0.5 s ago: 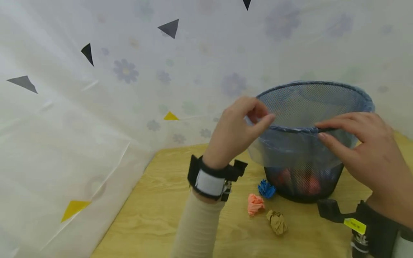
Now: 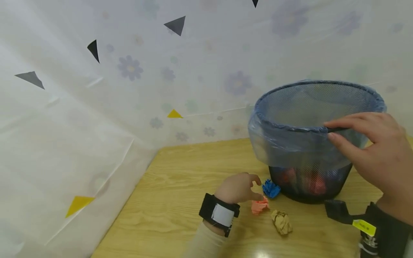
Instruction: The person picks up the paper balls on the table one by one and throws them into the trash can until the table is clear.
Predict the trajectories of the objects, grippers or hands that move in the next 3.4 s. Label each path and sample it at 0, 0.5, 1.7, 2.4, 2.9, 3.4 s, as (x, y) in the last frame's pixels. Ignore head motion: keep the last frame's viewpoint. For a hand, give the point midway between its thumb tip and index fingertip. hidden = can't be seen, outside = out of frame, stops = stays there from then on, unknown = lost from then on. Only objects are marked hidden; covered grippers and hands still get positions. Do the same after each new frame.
orange crumpled paper ball: (260, 206) (262, 201) (239, 159) (240, 134) (257, 103) (302, 49)
left hand: (265, 193) (268, 203) (245, 159) (244, 135) (261, 103) (300, 54)

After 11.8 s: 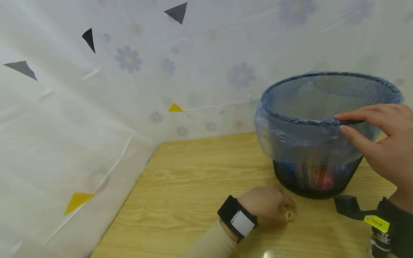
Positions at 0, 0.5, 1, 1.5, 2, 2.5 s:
tan crumpled paper ball: (288, 213) (261, 182) (246, 154) (235, 133) (247, 124) hidden
left hand: (292, 216) (266, 181) (254, 153) (241, 128) (251, 120) unknown

